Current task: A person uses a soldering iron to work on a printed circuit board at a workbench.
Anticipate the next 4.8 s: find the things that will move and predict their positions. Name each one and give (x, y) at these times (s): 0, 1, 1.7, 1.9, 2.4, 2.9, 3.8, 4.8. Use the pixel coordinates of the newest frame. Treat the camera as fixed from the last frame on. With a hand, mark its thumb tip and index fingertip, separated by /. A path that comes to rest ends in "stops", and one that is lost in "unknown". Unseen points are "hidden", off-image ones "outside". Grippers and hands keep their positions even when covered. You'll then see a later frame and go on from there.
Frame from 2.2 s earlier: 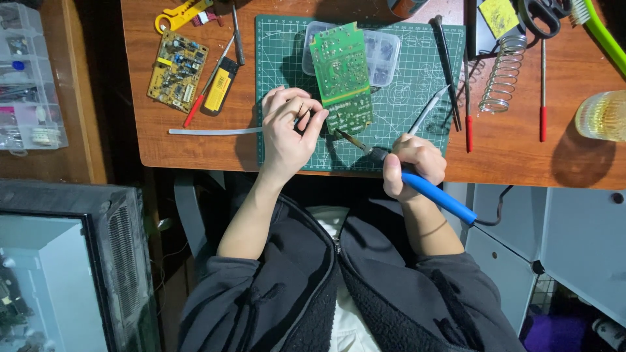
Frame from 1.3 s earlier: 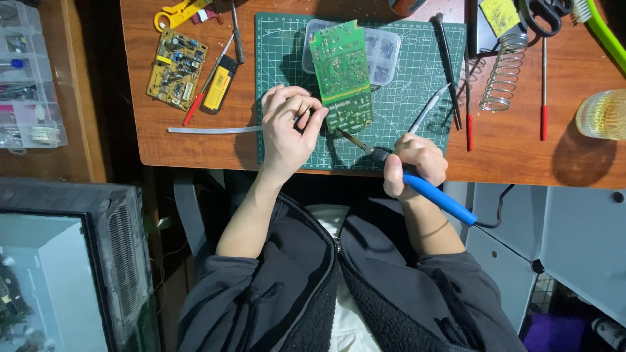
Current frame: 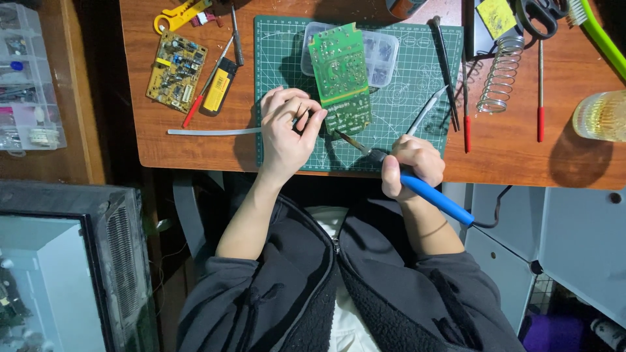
left hand: (324, 109)/(312, 125) (325, 109)/(303, 134) (325, 109)/(307, 131) (325, 109)/(304, 133) (325, 109)/(304, 132) (325, 109)/(304, 132) (325, 110)/(318, 108) (327, 112)/(315, 123)

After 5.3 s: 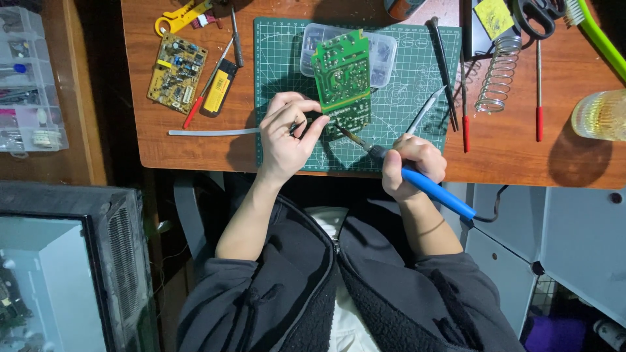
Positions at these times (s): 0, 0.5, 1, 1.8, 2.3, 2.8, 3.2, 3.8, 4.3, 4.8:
left hand: (328, 115)/(305, 135) (327, 114)/(313, 129) (324, 112)/(318, 110) stops
right hand: (390, 149)/(393, 160) (395, 156)/(398, 165) (378, 152)/(381, 160) (387, 148)/(389, 156) (389, 147)/(391, 157) (388, 143)/(392, 155) (389, 142)/(393, 152) (403, 148)/(403, 160) (384, 149)/(386, 160) (380, 158)/(381, 165)

